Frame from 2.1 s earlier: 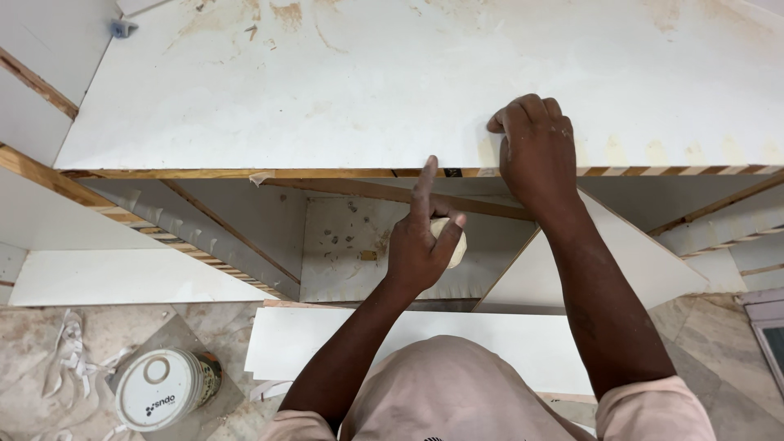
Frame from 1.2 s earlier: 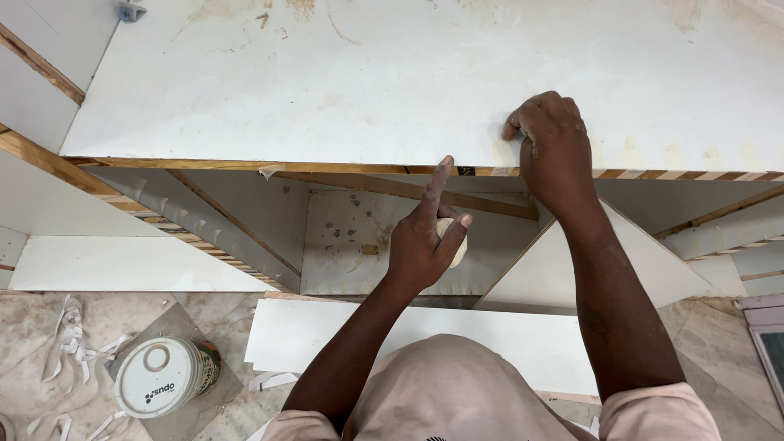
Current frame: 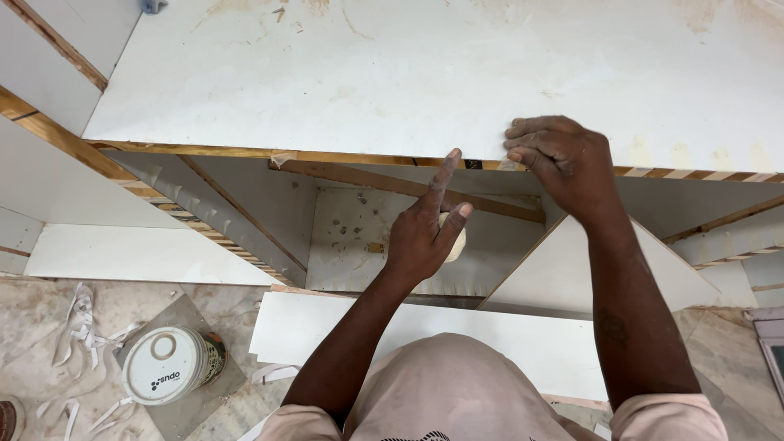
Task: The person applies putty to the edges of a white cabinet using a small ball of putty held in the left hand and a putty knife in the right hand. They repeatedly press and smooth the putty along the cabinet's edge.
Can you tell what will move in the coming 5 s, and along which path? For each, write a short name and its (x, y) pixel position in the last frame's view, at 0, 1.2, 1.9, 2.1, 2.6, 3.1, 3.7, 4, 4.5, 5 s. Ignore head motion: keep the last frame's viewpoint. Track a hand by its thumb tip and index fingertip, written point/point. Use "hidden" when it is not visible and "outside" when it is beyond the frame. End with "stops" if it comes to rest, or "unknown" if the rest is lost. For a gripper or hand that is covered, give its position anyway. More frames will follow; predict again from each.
cream ball of wound tape: (448, 238) (443, 229) (452, 235) (449, 235) (469, 186) (449, 205) (431, 222) (447, 225) (449, 226) (461, 227)
masking tape strip: (510, 160) (510, 178) (493, 177) (490, 177) (498, 176) (493, 196) (487, 222) (477, 226) (478, 235) (481, 239)
left hand: (470, 209)/(449, 155) (405, 205)/(438, 209) (415, 212)/(451, 202) (422, 215)/(444, 204) (501, 189)/(489, 197) (472, 171)/(464, 170) (445, 234)/(430, 202) (464, 239)/(452, 200) (463, 234)/(452, 205) (446, 213)/(456, 205)
right hand: (509, 150)/(510, 147) (505, 202)/(510, 180) (489, 172)/(494, 178) (482, 186)/(494, 179) (477, 206)/(497, 178) (485, 197)/(484, 175) (504, 228)/(494, 228) (490, 240)/(476, 231) (489, 246)/(479, 237) (495, 240)/(483, 241)

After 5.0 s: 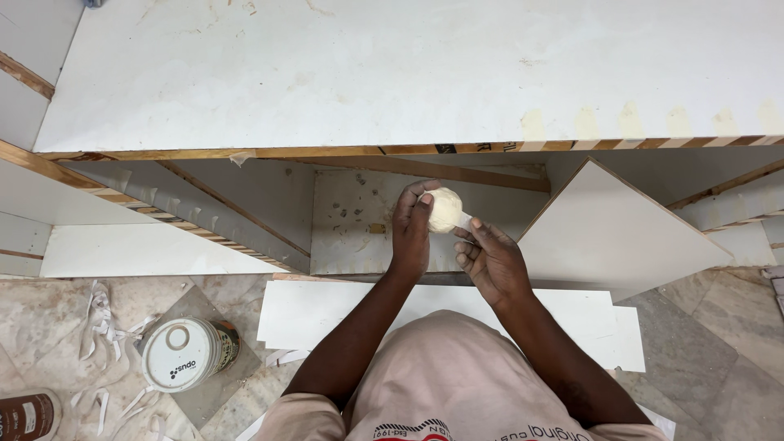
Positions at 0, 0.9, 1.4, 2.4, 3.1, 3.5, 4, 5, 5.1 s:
cream ball of wound tape: (442, 209) (441, 216) (457, 224) (442, 183) stops
masking tape strip: (533, 129) (533, 129) (533, 129) (533, 129) (511, 122) (512, 124) (513, 127) (507, 157) (504, 156)
left hand: (425, 196)/(436, 187) (417, 190)/(429, 189) (412, 192)/(430, 187) (469, 183)/(447, 123) (470, 178)/(446, 127) stops
right hand: (479, 221)/(467, 222) (467, 230)/(470, 205) (461, 249)/(481, 208) (542, 109)/(529, 104) (540, 111)/(528, 108) (523, 110)/(531, 108) (527, 124)/(541, 73) (511, 178)/(501, 162) (510, 173)/(500, 155)

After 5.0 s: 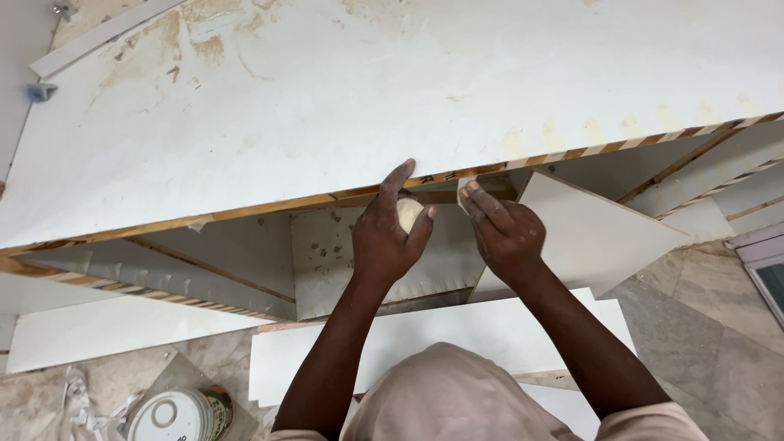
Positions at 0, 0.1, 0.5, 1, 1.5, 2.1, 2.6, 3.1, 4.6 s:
cream ball of wound tape: (408, 216) (412, 216) (409, 211) (413, 216) (414, 217) (429, 232) (445, 238) (441, 244) (459, 216)
masking tape strip: (466, 187) (463, 187) (443, 235) (454, 253) (445, 224) (453, 242) (470, 241) (473, 258) hidden
left hand: (431, 211)/(406, 164) (433, 210)/(406, 164) (426, 199)/(405, 162) (413, 222)/(403, 168) (447, 242)/(402, 168) (422, 223)/(425, 200) (432, 233)/(435, 215) (422, 233)/(429, 216) (487, 233)/(464, 174)
right hand: (474, 205)/(462, 192) (473, 200)/(460, 185) (444, 257)/(445, 246) (484, 253)/(478, 250) (472, 236)/(457, 228) (473, 239)/(457, 239) (477, 244)/(456, 237) (495, 260)/(453, 230) (534, 139)/(517, 133)

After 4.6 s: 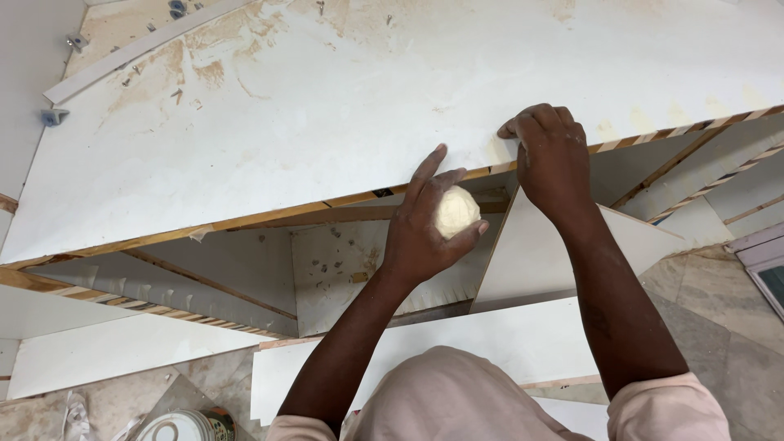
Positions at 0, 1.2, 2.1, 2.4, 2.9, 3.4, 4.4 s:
masking tape strip: (499, 151) (495, 150) (503, 165) (503, 182) (485, 240) (499, 240) (490, 220)
left hand: (484, 229)/(459, 173) (476, 229)/(453, 165) (477, 227)/(456, 164) (474, 224)/(455, 165) (478, 228)/(455, 165) (488, 267)/(458, 165) (487, 253)/(478, 174)
right hand: (524, 139)/(508, 134) (500, 137)/(507, 132) (506, 172)/(510, 165) (506, 191)/(510, 188) (489, 259)/(487, 253) (537, 240)/(528, 241) (538, 230)/(520, 233)

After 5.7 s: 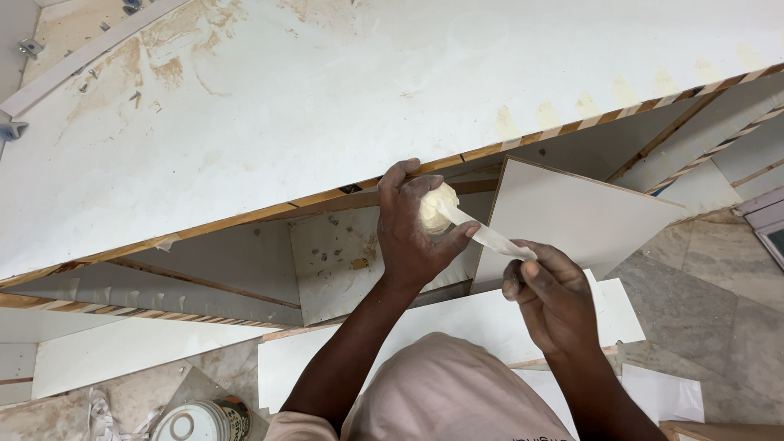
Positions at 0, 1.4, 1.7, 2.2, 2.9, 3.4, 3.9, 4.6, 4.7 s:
cream ball of wound tape: (436, 207) (438, 219) (447, 223) (448, 232) (464, 252) (472, 248) (452, 203) (443, 160) (443, 159)
masking tape strip: (486, 235) (459, 229) (474, 234) (477, 228) hidden hidden hidden hidden hidden
left hand: (479, 224)/(435, 179) (423, 209)/(433, 187) (422, 211)/(442, 196) (428, 225)/(434, 207) (424, 210)/(431, 195) (481, 270)/(477, 213) (439, 177)/(460, 169) (437, 128)/(451, 128) (437, 126)/(452, 128)
right hand: (532, 262)/(513, 246) (499, 236)/(486, 231) (496, 233)/(482, 231) (484, 227)/(470, 217) (484, 280)/(484, 223) (498, 236)/(493, 228) (542, 97)/(522, 96) (529, 95)/(514, 98) (529, 98)/(514, 100)

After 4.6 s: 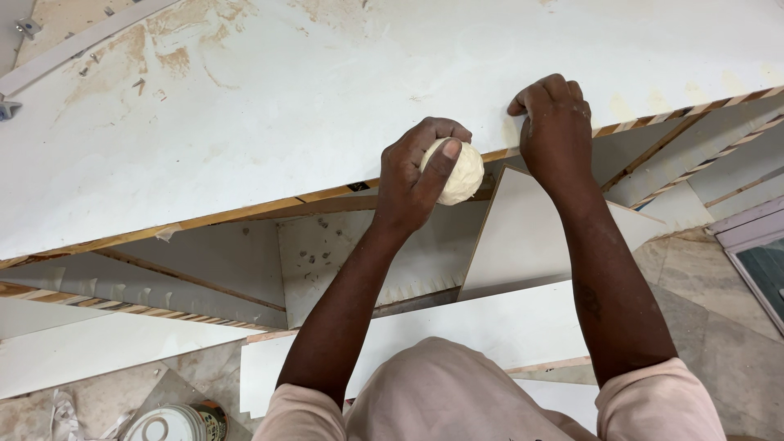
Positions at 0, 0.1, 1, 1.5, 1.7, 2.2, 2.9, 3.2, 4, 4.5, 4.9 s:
cream ball of wound tape: (454, 170) (454, 170) (456, 165) (453, 165) (455, 165) (459, 163) (452, 151) (458, 154) (466, 165) (529, 211) (579, 240)
masking tape strip: (511, 131) (511, 132) (515, 133) (518, 147) (516, 157) (512, 168) (478, 246) (486, 158) (490, 184) hidden hidden
left hand: (452, 139)/(463, 140) (452, 137)/(463, 140) (439, 123)/(464, 136) (439, 124)/(462, 135) (440, 124)/(462, 135) (442, 123)/(464, 133) (429, 152)/(452, 121) (441, 187)/(453, 113) (454, 150)/(465, 134) (511, 198)/(530, 181) (562, 195)/(553, 166)
right hand: (534, 112)/(520, 113) (533, 114)/(519, 115) (528, 110)/(528, 88) (524, 147)/(520, 145) (526, 164)/(523, 160) (511, 199)/(508, 190) (529, 265)/(512, 261) (530, 206)/(512, 190) (502, 196)/(492, 192) (548, 223)/(516, 189) (596, 278)/(597, 212)

